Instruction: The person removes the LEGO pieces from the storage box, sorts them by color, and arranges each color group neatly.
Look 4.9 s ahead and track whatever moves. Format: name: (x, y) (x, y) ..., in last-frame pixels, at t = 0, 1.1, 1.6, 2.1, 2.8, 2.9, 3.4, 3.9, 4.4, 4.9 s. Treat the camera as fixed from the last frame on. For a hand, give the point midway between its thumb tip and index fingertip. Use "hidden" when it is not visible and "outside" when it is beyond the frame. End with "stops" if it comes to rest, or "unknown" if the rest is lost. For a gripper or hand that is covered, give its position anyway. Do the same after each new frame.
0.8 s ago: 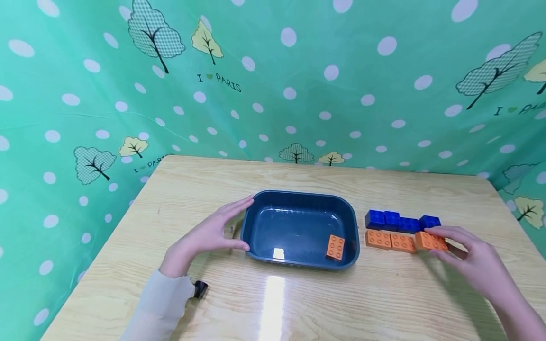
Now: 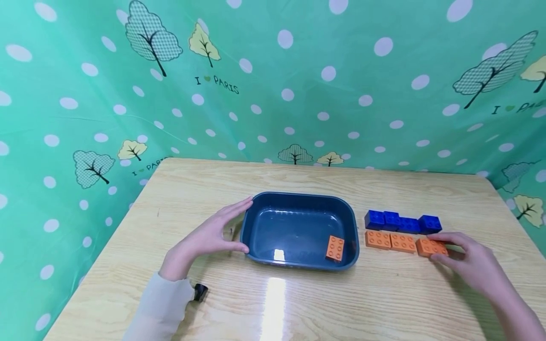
orange LEGO brick: (335, 248) (335, 248) (335, 248) (335, 248) (335, 248) (335, 248) (330, 258) (315, 252) (315, 251) (299, 237)
right hand: (428, 248) (439, 243) (422, 238) (390, 232) (335, 238) (329, 243) (311, 257) (305, 249) (313, 254) (298, 238)

